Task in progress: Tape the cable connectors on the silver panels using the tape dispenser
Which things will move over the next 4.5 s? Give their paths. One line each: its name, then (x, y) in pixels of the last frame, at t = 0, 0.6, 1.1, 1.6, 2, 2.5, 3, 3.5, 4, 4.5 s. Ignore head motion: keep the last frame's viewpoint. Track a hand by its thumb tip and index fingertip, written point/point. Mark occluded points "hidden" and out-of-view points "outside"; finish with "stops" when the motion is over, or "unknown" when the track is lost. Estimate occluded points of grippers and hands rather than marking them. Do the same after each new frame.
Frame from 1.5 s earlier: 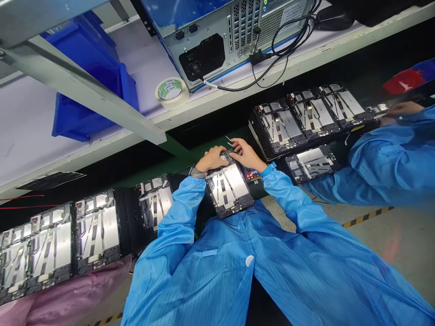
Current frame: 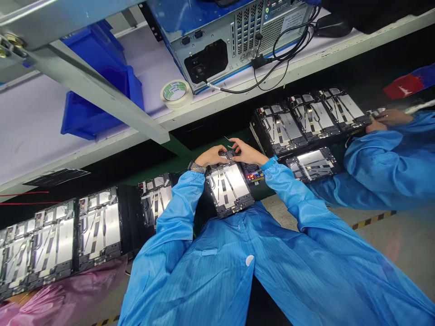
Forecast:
thin dark tweezers: (232, 142) (232, 139) (231, 137) (225, 143) (221, 145) (221, 145) (238, 137) (236, 144) (234, 144) (198, 156)
small white tape strip: (226, 138) (227, 133) (226, 131) (220, 141) (216, 141) (215, 140) (234, 131) (231, 138) (231, 138) (191, 154)
left hand: (229, 162)/(228, 153) (229, 162)/(226, 153) (229, 162)/(224, 153) (228, 162)/(223, 154) (228, 163)/(223, 154) (227, 164)/(224, 154) (228, 162)/(223, 154) (227, 163)/(223, 154) (212, 152)/(211, 146) (204, 174)/(199, 165)
right hand: (232, 159)/(228, 141) (231, 159)/(228, 137) (231, 160)/(228, 133) (234, 159)/(222, 144) (231, 159)/(219, 148) (230, 162)/(219, 142) (233, 154)/(235, 133) (231, 163)/(232, 141) (228, 165)/(230, 143) (210, 168)/(196, 155)

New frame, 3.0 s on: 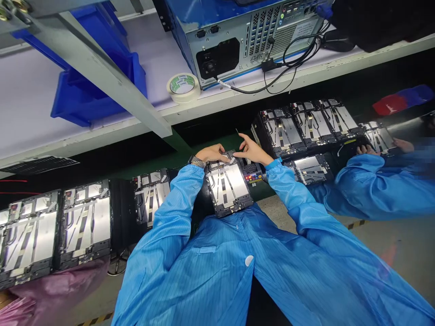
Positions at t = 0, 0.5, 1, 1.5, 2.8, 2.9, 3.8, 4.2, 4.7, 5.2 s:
thin dark tweezers: (241, 138) (238, 145) (237, 145) (200, 154) (213, 173) (212, 173) (215, 179) (212, 170) (228, 166) (247, 182)
small white tape strip: (237, 131) (234, 138) (234, 138) (193, 151) (205, 170) (205, 169) (206, 170) (206, 169) (207, 169) hidden
left hand: (230, 162)/(225, 153) (228, 163)/(224, 154) (215, 151)/(213, 145) (205, 172)/(200, 163) (207, 171)/(200, 162) (207, 171)/(200, 161) (207, 171)/(209, 167) (207, 169)/(209, 167) (211, 169)/(206, 167) (208, 180)/(200, 172)
right hand: (235, 154)/(238, 134) (232, 163)/(234, 141) (230, 165)/(233, 143) (211, 166)/(198, 153) (217, 174)/(210, 169) (217, 172)/(210, 169) (216, 181)/(208, 179) (219, 174)/(209, 172) (231, 166)/(224, 166) (243, 183)/(241, 174)

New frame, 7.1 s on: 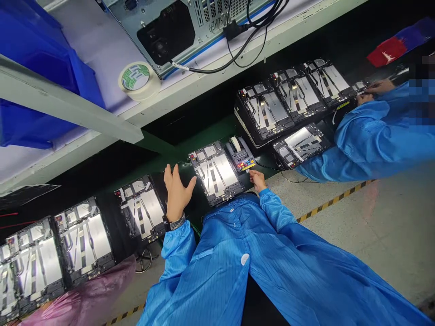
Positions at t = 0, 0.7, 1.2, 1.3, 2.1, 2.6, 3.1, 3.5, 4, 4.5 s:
thin dark tweezers: (251, 175) (255, 177) (216, 129) (216, 127) (212, 136) (211, 134) (219, 129) (226, 131) (190, 152) (186, 155)
small white tape strip: (247, 170) (252, 173) (211, 124) (210, 124) (207, 133) (205, 130) (213, 123) (223, 126) (183, 149) (179, 154)
left hand: (195, 179)/(179, 164) (212, 164)/(201, 150) (219, 153)/(213, 143) (219, 153)/(214, 142) (217, 153)/(215, 144) (217, 153)/(215, 144) (217, 153)/(215, 144) (220, 155)/(214, 145) (188, 157)/(184, 151) (196, 164)/(191, 158)
right hand: (248, 170)/(251, 173) (253, 171)/(259, 171) (220, 148)/(215, 127) (220, 149)/(212, 127) (221, 150)/(211, 138) (219, 152)/(207, 134) (218, 151)/(216, 127) (220, 143)/(223, 129) (199, 162)/(187, 151) (198, 158)/(184, 155)

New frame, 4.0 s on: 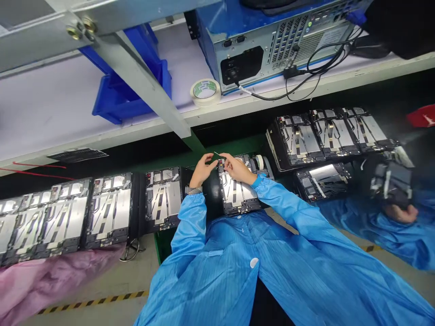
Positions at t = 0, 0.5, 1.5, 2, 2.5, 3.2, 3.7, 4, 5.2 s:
silver panel with black frame: (239, 187) (239, 187) (239, 187) (239, 187) (239, 187) (239, 187) (239, 187) (239, 187) (159, 198)
thin dark tweezers: (222, 157) (217, 159) (226, 171) (226, 172) (226, 172) (226, 180) (227, 170) (254, 170) hidden
small white tape strip: (216, 153) (211, 156) (219, 168) (220, 168) (219, 168) (219, 168) (220, 168) (221, 167) hidden
left hand: (217, 161)/(215, 154) (221, 169)/(218, 163) (220, 170)/(217, 160) (220, 170)/(220, 162) (221, 170)/(221, 163) (220, 170)/(223, 165) (221, 168)/(223, 165) (223, 167)/(223, 163) (166, 197)/(151, 187)
right hand: (226, 168)/(219, 155) (226, 165)/(215, 158) (228, 173)/(225, 168) (229, 171)/(225, 168) (230, 168)/(225, 168) (231, 175)/(225, 175) (233, 172)/(224, 168) (251, 173)/(249, 167) (167, 220)/(177, 193)

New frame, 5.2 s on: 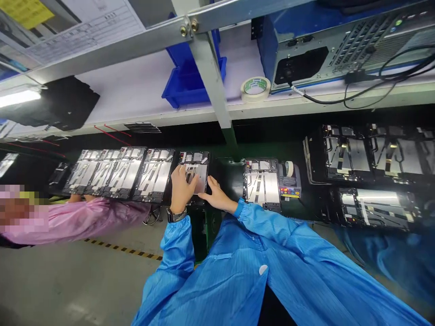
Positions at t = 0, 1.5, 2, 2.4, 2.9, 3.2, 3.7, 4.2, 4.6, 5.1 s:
thin dark tweezers: hidden (297, 211) (285, 150) (281, 150) (291, 146) (285, 149) (274, 152) (274, 153) (274, 151) (282, 147)
small white tape strip: hidden (295, 205) (283, 145) (278, 144) (289, 140) (280, 144) (270, 147) (271, 148) (271, 145) (279, 141)
left hand: (199, 176)/(189, 164) (269, 173)/(267, 160) (272, 169)/(271, 159) stops
right hand: (196, 196)/(206, 177) (297, 203)/(302, 208) (278, 166)/(285, 149) (276, 167)/(280, 146) (282, 162)/(287, 144) (280, 164)/(280, 148) (276, 167)/(272, 151) (276, 167)/(272, 152) (272, 169)/(273, 149) (273, 169)/(280, 145)

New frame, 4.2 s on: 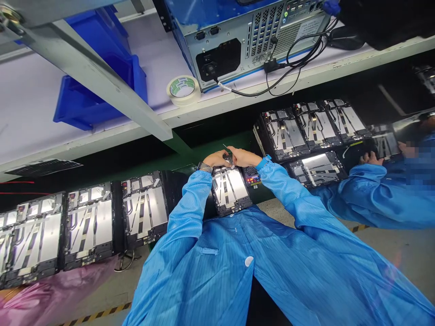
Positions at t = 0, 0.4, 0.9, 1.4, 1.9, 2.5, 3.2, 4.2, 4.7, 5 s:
thin dark tweezers: (229, 150) (229, 148) (234, 142) (241, 148) (211, 162) (201, 164) (214, 176) stops
small white tape strip: (224, 146) (224, 143) (230, 137) (239, 142) (205, 159) (194, 163) (207, 174) stops
left hand: (231, 167)/(229, 157) (231, 167)/(229, 156) (232, 167)/(229, 157) (233, 168)/(228, 156) (205, 173)/(202, 167) (211, 174)/(206, 170) (210, 175)/(205, 170) (211, 174)/(212, 171) stops
right hand: (234, 164)/(227, 150) (231, 166)/(226, 146) (233, 165)/(232, 141) (234, 161)/(240, 143) (216, 174)/(207, 159) (214, 169)/(199, 163) (216, 180)/(212, 173) (219, 174)/(213, 174) (220, 180)/(211, 174) (222, 177)/(212, 173)

